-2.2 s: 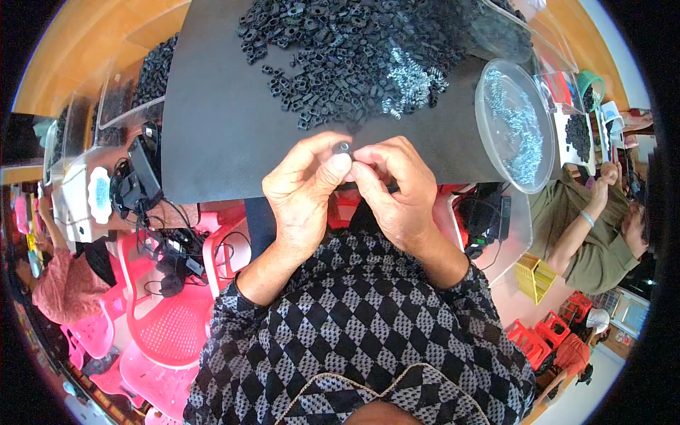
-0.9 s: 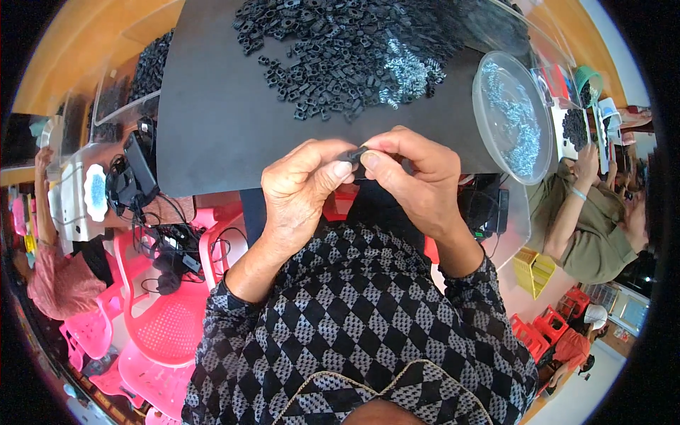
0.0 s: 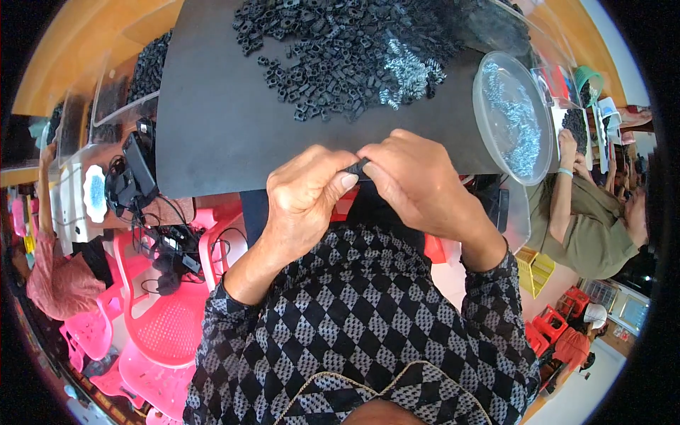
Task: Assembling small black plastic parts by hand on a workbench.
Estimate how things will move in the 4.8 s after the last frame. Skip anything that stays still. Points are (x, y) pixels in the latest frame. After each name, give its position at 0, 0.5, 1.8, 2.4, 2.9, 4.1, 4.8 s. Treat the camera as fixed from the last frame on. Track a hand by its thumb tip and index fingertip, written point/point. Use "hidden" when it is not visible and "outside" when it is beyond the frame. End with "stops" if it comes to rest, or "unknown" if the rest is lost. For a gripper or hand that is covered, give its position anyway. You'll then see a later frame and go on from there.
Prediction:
black plastic housing: (354, 168) (355, 170) (357, 171) (358, 173) (357, 167) (361, 153) (351, 155)
left hand: (355, 176)/(353, 162) (356, 174)/(351, 161) (357, 176)/(354, 167) (361, 177)/(355, 169) (355, 172)/(352, 161) (357, 159)/(353, 144) (353, 157)/(349, 147)
right hand: (374, 167)/(369, 156) (368, 175)/(375, 159) (369, 174)/(375, 163) (373, 171)/(369, 160) (369, 176)/(373, 155) (375, 133)/(357, 163) (365, 138)/(358, 163)

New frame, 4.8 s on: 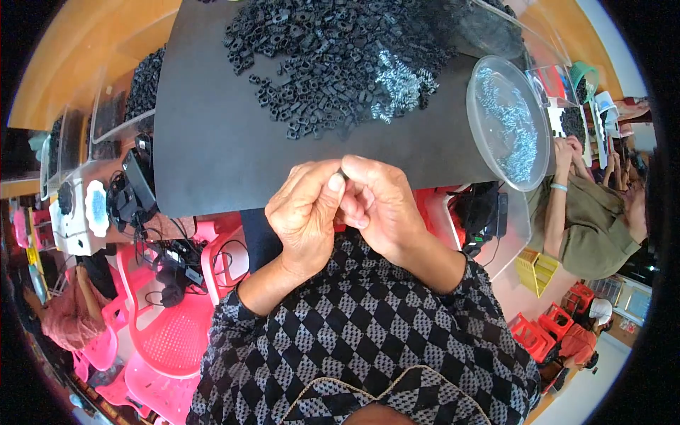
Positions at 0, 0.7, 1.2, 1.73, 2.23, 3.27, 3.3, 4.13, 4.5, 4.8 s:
black plastic housing: (342, 173) outside hidden hidden hidden hidden hidden hidden hidden hidden
small black plastic insert: hidden hidden hidden hidden hidden (349, 146) (351, 145) (364, 137) (359, 136) (345, 134)
black plastic housing: hidden hidden hidden hidden hidden hidden hidden hidden (312, 112) (334, 140)
left hand: (344, 175)/(341, 165) (296, 146)/(297, 120) (260, 73)/(259, 58) (278, 69)/(282, 56) (283, 69)/(274, 63) (335, 144)/(327, 125) (332, 141)/(323, 121) (307, 66)/(299, 62) (302, 107)/(309, 92) (337, 151)/(338, 129)
right hand: (355, 155)/(349, 180) outside (496, 26)/(498, 17) (439, 109)/(441, 99) (411, 125)/(412, 116) (354, 153)/(353, 139) (355, 152)/(353, 138) (365, 143)/(365, 131) (360, 145)/(363, 131) (348, 142)/(349, 128)

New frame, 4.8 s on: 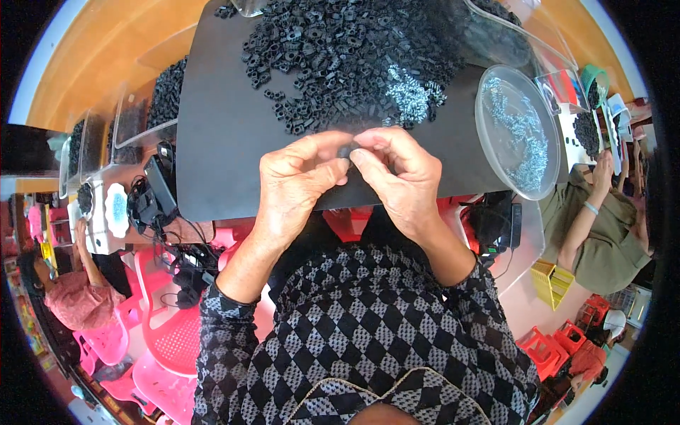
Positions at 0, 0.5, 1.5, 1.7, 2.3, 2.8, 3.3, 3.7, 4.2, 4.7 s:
small black plastic insert: (355, 147) (364, 163) (352, 180) (352, 185) (354, 184) hidden hidden hidden hidden hidden
black plastic housing: (344, 152) (342, 167) (339, 180) (341, 183) (344, 186) (332, 168) (330, 160) (333, 139) (340, 86) (355, 147)
small metal spring: hidden hidden hidden hidden hidden hidden hidden hidden (384, 127) (367, 145)
left hand: (347, 162)/(348, 141) (338, 163)/(339, 149) (336, 180)/(335, 165) (341, 185)/(338, 171) (343, 188)/(346, 177) (330, 171)/(332, 162) (320, 160)/(330, 161) (324, 135)/(332, 133) (341, 87)/(341, 77) (356, 150)/(354, 135)
right hand: (358, 154)/(358, 140) (365, 170)/(368, 152) (360, 184)/(360, 177) (362, 187)/(361, 185) (360, 190)/(361, 186) (348, 192)/(360, 186) (402, 143)/(406, 134) (399, 137)/(406, 133) (397, 129)/(397, 122) (383, 149)/(383, 138)

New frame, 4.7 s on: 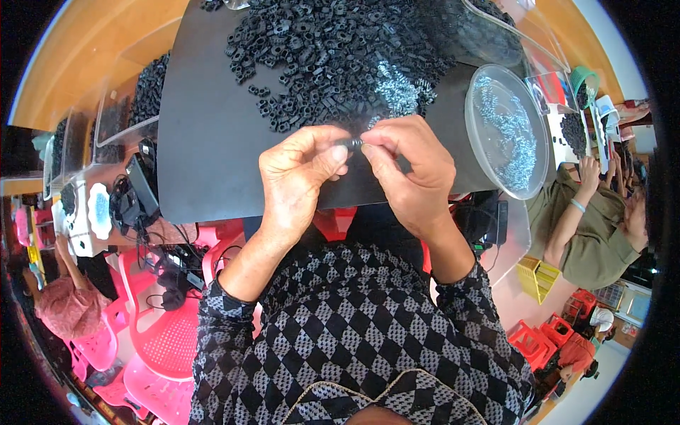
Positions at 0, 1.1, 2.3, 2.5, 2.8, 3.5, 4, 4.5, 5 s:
black plastic housing: (343, 146) (333, 167) (342, 170) (339, 169) (339, 171) (337, 183) (337, 185) (337, 190) (335, 190)
small black plastic insert: hidden hidden (357, 156) (351, 165) (350, 168) (348, 181) (346, 182) hidden hidden
left hand: (344, 149)/(342, 133) (333, 171)/(332, 159) (343, 175)/(343, 160) (340, 174)/(339, 160) (341, 177)/(339, 161) (343, 187)/(342, 176) (338, 190)/(339, 179) (340, 193)/(339, 183) (328, 189)/(327, 179)
right hand: (372, 147)/(373, 137) (403, 131)/(407, 121) (370, 152)/(363, 143) (364, 161)/(359, 154) (361, 167)/(359, 158) (354, 185)/(355, 177) (356, 186)/(352, 176) (351, 193)/(352, 183) (346, 196)/(352, 189)

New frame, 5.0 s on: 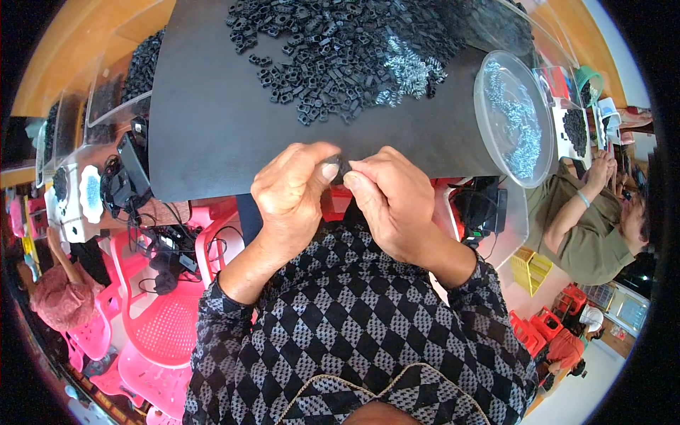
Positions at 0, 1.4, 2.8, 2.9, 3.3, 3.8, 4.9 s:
black plastic housing: (338, 167) (340, 167) (346, 157) (347, 156) (345, 161) hidden hidden
left hand: (331, 165)/(330, 154) (341, 172)/(344, 162) (353, 167)/(347, 146) (356, 164)/(348, 145) (360, 168)/(354, 150) (231, 93)/(231, 74) (257, 61)/(251, 51)
right hand: (350, 173)/(357, 165) (358, 170)/(369, 167) (366, 144)/(349, 167) (364, 145)/(348, 165) (358, 154)/(353, 171) (542, 7)/(538, 14) (391, 82)/(390, 70)

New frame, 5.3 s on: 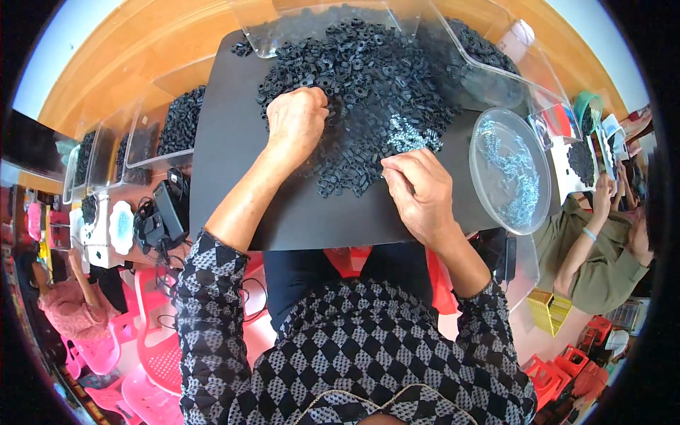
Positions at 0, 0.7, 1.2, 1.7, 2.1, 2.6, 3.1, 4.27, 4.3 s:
black plastic housing: hidden (345, 201) (357, 209) (357, 201) (357, 208) (359, 215) (354, 223) (338, 208) (339, 208)
small metal spring: hidden hidden hidden (390, 171) (367, 209) (367, 218) hidden hidden hidden
left hand: (324, 111)/(321, 102) (340, 201)/(344, 192) (352, 209)/(356, 201) (353, 203)/(358, 193) (350, 206)/(358, 196) (353, 211)/(360, 204) (349, 221)/(357, 211) (336, 211)/(338, 196) (338, 210)/(340, 196)
right hand: (391, 170)/(391, 161) (409, 185)/(408, 173) (397, 179)/(401, 173) (397, 181)/(401, 176) (379, 212)/(375, 213) (376, 212)/(378, 226) (364, 221)/(366, 228) (370, 197)/(375, 188) (370, 200)/(373, 188)

